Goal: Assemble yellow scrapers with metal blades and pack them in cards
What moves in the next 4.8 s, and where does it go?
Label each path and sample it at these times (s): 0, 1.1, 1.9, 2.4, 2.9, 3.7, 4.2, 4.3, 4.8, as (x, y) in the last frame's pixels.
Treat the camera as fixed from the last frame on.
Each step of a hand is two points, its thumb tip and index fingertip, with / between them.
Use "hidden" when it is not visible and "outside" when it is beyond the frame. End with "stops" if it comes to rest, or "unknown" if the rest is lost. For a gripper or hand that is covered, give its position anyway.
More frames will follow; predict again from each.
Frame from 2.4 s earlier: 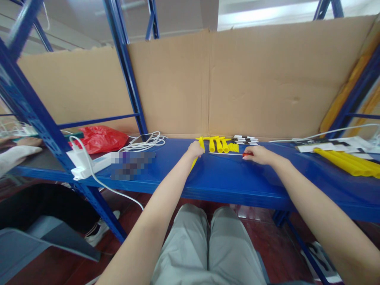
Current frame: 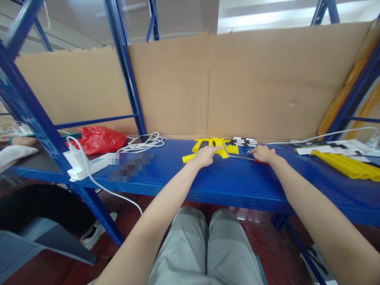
metal scraper blade: (226, 148) (230, 155) (229, 154) (229, 155) (231, 152) (234, 150) stops
left hand: (212, 154)/(222, 147) (214, 157)/(226, 152) (215, 156)/(226, 152) (214, 157)/(226, 153) (215, 156)/(226, 151) (219, 158)/(228, 150) stops

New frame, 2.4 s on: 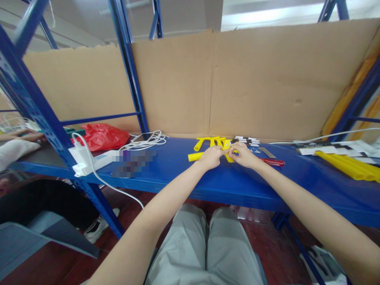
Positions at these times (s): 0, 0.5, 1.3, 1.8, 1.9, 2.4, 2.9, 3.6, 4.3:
yellow plastic scraper: (210, 155) (210, 155) (213, 155) (213, 156) (213, 156) (213, 155) (215, 154) (216, 159) (217, 161)
metal scraper blade: (231, 154) (233, 151) (235, 150) (235, 151) (235, 150) (235, 148) (237, 147) hidden hidden
left hand: (216, 155)/(228, 152) (217, 154)/(228, 150) (220, 157)/(230, 150) (221, 156)/(230, 152) (221, 155)/(230, 152) (221, 154)/(230, 150) (221, 153)/(231, 149) (225, 150)/(224, 138) (228, 154)/(227, 142)
right hand: (229, 153)/(230, 156) (232, 149)/(231, 146) (235, 150)/(234, 144) (234, 151)/(234, 146) (234, 150)/(233, 147) (235, 147)/(231, 148) (248, 142)/(243, 140) (262, 152)/(255, 152) (257, 148)/(255, 148)

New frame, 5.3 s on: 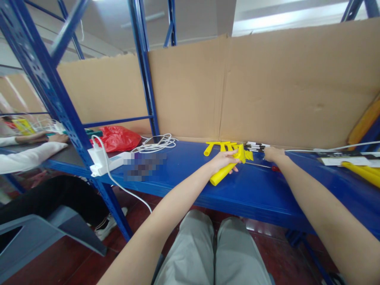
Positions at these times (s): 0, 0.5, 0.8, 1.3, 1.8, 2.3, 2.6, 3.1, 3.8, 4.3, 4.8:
yellow plastic scraper: (228, 168) (228, 168) (227, 168) (224, 165) (225, 164) (225, 164) (225, 163) (225, 164) (225, 164) (225, 165) (221, 160)
left hand: (238, 161)/(238, 149) (238, 163)/(238, 151) (238, 163)/(237, 151) (235, 157)/(236, 147) (235, 156)/(235, 148) (234, 156)/(233, 148) (234, 156)/(233, 147) (234, 156)/(234, 147) (234, 156)/(233, 147) (234, 157)/(236, 148) (229, 148)/(229, 139)
right hand: (265, 156)/(263, 154) (264, 156)/(262, 155) (264, 156)/(262, 155) (241, 143)/(243, 145) (236, 144)/(239, 145) (236, 143)/(238, 145) (237, 143)/(238, 146) (235, 145)/(238, 147) (235, 146)/(238, 146) (234, 148)/(237, 143) (236, 141)/(238, 142)

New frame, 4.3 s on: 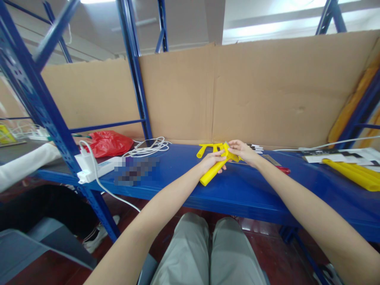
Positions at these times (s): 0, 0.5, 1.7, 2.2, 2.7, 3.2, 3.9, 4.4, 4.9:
yellow plastic scraper: (218, 166) (214, 161) (198, 165) stops
red-handled screwdriver: (273, 168) (273, 168) (262, 167) (259, 163) (249, 159) (248, 160) stops
left hand: (226, 158)/(228, 150) (221, 150)/(221, 141) (205, 157)/(202, 147) (206, 156)/(202, 147) (209, 158)/(205, 148) stops
right hand: (226, 149)/(229, 145) (228, 143)/(230, 143) (259, 169)/(263, 170) (256, 168)/(258, 166) (246, 164)/(250, 162) stops

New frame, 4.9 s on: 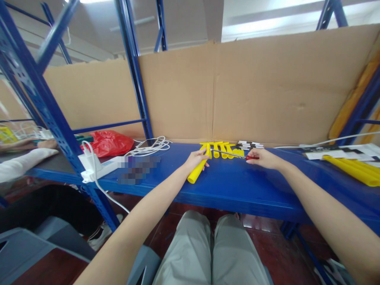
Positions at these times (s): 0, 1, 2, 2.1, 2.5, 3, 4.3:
red-handled screwdriver: (246, 158) (247, 157) (247, 155) (247, 153) (246, 150) (244, 153) (245, 155)
right hand: (244, 161)/(249, 160) (245, 161)/(249, 160) (246, 158)/(249, 157) (246, 156)/(249, 156) (248, 152)/(244, 151) (244, 155)/(245, 155) (246, 157)/(248, 155)

